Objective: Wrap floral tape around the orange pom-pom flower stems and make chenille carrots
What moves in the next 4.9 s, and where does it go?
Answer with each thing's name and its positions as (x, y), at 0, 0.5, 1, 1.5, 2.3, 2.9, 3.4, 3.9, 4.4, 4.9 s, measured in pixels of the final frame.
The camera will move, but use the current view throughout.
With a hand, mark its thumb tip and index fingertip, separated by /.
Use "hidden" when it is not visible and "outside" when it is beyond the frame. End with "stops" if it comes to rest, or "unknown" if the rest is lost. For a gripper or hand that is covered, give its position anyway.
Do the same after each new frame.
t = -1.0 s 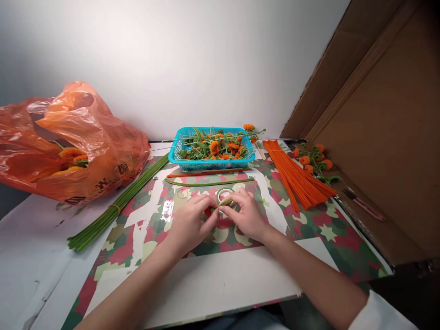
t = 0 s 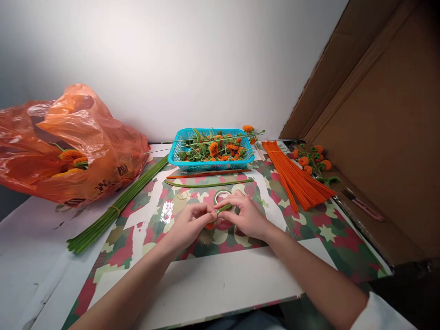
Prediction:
orange pom-pom flower with green stem: (210, 224) (210, 215) (208, 231) (206, 232) (208, 228) (207, 216) (212, 229) (211, 229) (210, 221) (207, 231)
left hand: (217, 213)/(215, 222) (219, 214)/(219, 213) (219, 222)/(215, 233) (217, 222)/(212, 231) (218, 217)/(214, 224) (222, 213)/(219, 218) (222, 218)/(220, 226) (222, 216)/(217, 227) (219, 207)/(219, 219) (219, 218)/(214, 227)
right hand: (219, 213)/(213, 210) (220, 209)/(218, 210) (219, 219)/(219, 222) (219, 217)/(217, 221) (220, 212)/(223, 218) (221, 208)/(222, 213) (219, 210)/(221, 216) (219, 211)/(215, 212) (220, 206)/(218, 210) (218, 212)/(216, 215)

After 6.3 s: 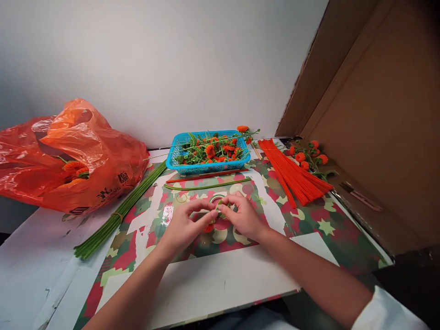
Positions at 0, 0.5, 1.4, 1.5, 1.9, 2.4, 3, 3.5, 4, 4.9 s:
orange pom-pom flower with green stem: (209, 226) (207, 239) (210, 236) (207, 244) (200, 216) (205, 240) (205, 237) (201, 216) (202, 241) (198, 218)
left hand: (216, 211)/(216, 215) (217, 225)/(215, 234) (219, 219)/(218, 228) (219, 224)/(219, 236) (220, 212)/(218, 216) (218, 219)/(216, 237) (219, 216)/(218, 227) (218, 213)/(218, 214) (219, 222)/(219, 234) (218, 212)/(214, 221)

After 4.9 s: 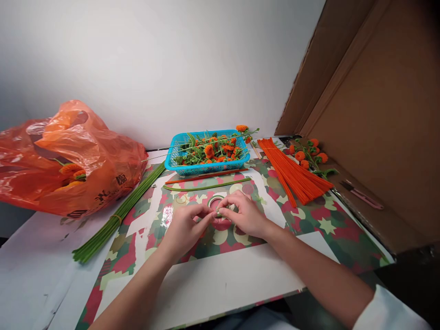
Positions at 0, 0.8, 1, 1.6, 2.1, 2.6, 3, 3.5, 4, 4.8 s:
orange pom-pom flower with green stem: (198, 219) (202, 243) (205, 251) (207, 245) (203, 250) (206, 237) (196, 215) (206, 216) (214, 208) (226, 200)
roll of green floral tape: (217, 204) (217, 204) (217, 204) (217, 204) (217, 204) (216, 210) (210, 211) stops
left hand: (218, 213)/(214, 222) (219, 218)/(218, 235) (220, 224)/(220, 243) (216, 217)/(219, 219) (212, 216)/(208, 227) (201, 201)/(198, 213) (189, 188)/(190, 194) (189, 195)/(191, 197) (192, 209)/(194, 208) (215, 214)/(214, 217)
right hand: (219, 209)/(217, 214) (219, 212)/(216, 216) (218, 216)/(217, 221) (219, 213)/(218, 219) (219, 215)/(220, 226) (215, 211)/(213, 221) (215, 215)/(205, 210) (209, 232)/(203, 205) (212, 218)/(207, 202) (227, 209)/(224, 181)

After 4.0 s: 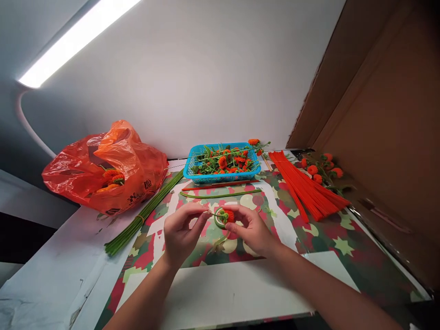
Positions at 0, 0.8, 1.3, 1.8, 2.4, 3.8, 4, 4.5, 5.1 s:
orange pom-pom flower with green stem: (226, 215) (237, 209) (228, 220) (224, 212) (223, 210) (227, 217) (225, 215) stops
left hand: (207, 215)/(208, 214) (226, 221)/(226, 224) (226, 224)/(228, 209) (223, 213)/(224, 211) (227, 214)/(226, 208) (226, 216)/(222, 204) (223, 215)/(221, 204) (224, 214)/(227, 210) (225, 217)/(223, 211)
right hand: (223, 225)/(220, 209) (238, 217)/(236, 190) (227, 232)/(226, 205) (231, 219)/(229, 206) (232, 215)/(221, 205) (224, 224)/(224, 215) (223, 226)/(224, 204) (227, 220)/(224, 209) (228, 216)/(228, 208)

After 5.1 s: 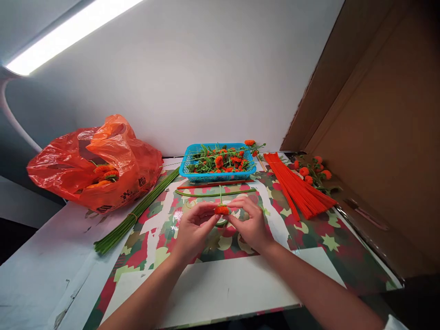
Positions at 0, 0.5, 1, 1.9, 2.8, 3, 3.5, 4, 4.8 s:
right hand: (224, 214)/(225, 206) (229, 215)/(224, 217) (228, 215)/(224, 218) (238, 206)/(234, 205) (279, 187)/(275, 187) (280, 181)/(278, 180) (285, 189)/(289, 182) (290, 179)/(291, 181) (291, 177)/(290, 182)

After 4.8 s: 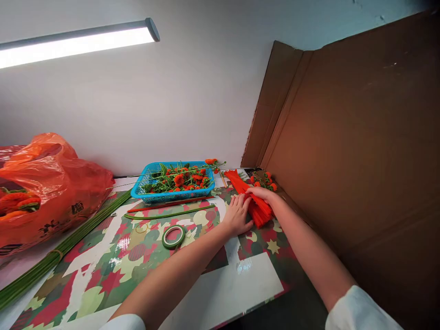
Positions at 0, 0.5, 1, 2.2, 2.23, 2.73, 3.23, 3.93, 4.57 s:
bundle of orange chenille stems: (249, 197) (246, 197) (252, 189) (225, 196) (225, 196) (218, 198) (214, 199) (217, 201) (222, 199)
left hand: (253, 223)/(253, 200) (244, 208)/(241, 194) (246, 197)/(241, 186) (239, 191)/(234, 192) (239, 192)/(234, 192) (232, 190)/(228, 192) (235, 199)/(228, 195) (233, 197)/(232, 198) (239, 192)/(240, 191)
right hand: (247, 193)/(247, 197) (240, 199)/(248, 189) (249, 192)/(252, 180) (238, 165)/(242, 165) (238, 166)/(242, 167) (219, 197)/(227, 206) (238, 195)/(241, 202) (242, 176)/(245, 176) (271, 140)/(272, 159)

